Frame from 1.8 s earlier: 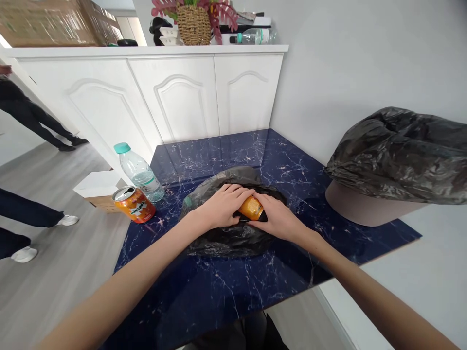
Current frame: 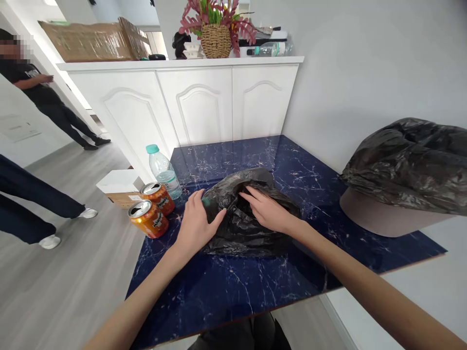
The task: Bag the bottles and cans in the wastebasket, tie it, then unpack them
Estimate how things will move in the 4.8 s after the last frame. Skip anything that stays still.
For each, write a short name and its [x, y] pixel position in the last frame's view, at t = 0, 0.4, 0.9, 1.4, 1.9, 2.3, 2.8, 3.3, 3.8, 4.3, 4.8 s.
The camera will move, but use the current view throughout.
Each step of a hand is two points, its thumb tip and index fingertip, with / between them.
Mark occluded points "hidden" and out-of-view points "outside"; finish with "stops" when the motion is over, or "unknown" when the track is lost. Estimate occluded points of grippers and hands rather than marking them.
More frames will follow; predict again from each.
clear water bottle with teal cap: hidden [237, 189] [227, 207] [241, 188] [180, 181] [174, 185] [173, 180] stops
black plastic trash bag: [247, 218] [246, 216] [251, 216] [264, 236] [262, 239] [263, 239] [249, 237] [256, 247] [289, 281] [287, 265] [287, 256]
left hand: [223, 213]/[207, 192] [209, 204]/[212, 200] [203, 202]/[208, 207] [217, 212]/[221, 214] [220, 215]/[224, 217] [222, 219]/[226, 218] [208, 211]/[215, 213] [210, 230]/[217, 219] [256, 255]/[268, 245] [250, 220]/[249, 202] [253, 225]/[242, 203]
right hand: [255, 207]/[240, 194] [246, 191]/[236, 184] [227, 207]/[215, 205] [239, 185]/[232, 167] [164, 169]/[168, 164] [155, 171]/[162, 167] [250, 209]/[248, 186] [316, 213]/[308, 207] [345, 239]/[330, 232] [358, 225]/[340, 211] [251, 269]/[250, 234]

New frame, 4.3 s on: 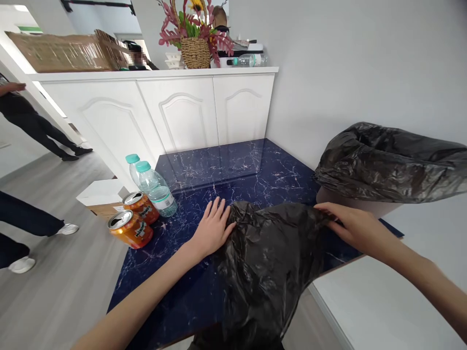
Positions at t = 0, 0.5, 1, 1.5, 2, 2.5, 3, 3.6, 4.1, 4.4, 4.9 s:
black plastic trash bag: [269, 264] [268, 256] [255, 243] [249, 241] [262, 214] [252, 215] [250, 218] [252, 212] [253, 209] [255, 205] [250, 208]
left hand: [234, 225]/[233, 207] [237, 230]/[227, 208] [233, 233]/[226, 208] [211, 238]/[219, 217] [210, 229]/[213, 218] [207, 222]/[205, 211] [234, 243]/[222, 209] [244, 240]/[246, 216] [240, 205]/[239, 207] [234, 201]/[232, 194] [218, 197]/[218, 193]
right hand: [327, 221]/[313, 210] [231, 272]/[233, 238] [241, 269]/[244, 234] [260, 313]/[246, 258] [293, 198]/[284, 185] [252, 209]/[256, 196] [230, 244]/[233, 211] [250, 253]/[243, 224] [268, 205]/[265, 196] [240, 218]/[241, 202] [231, 232]/[240, 213]

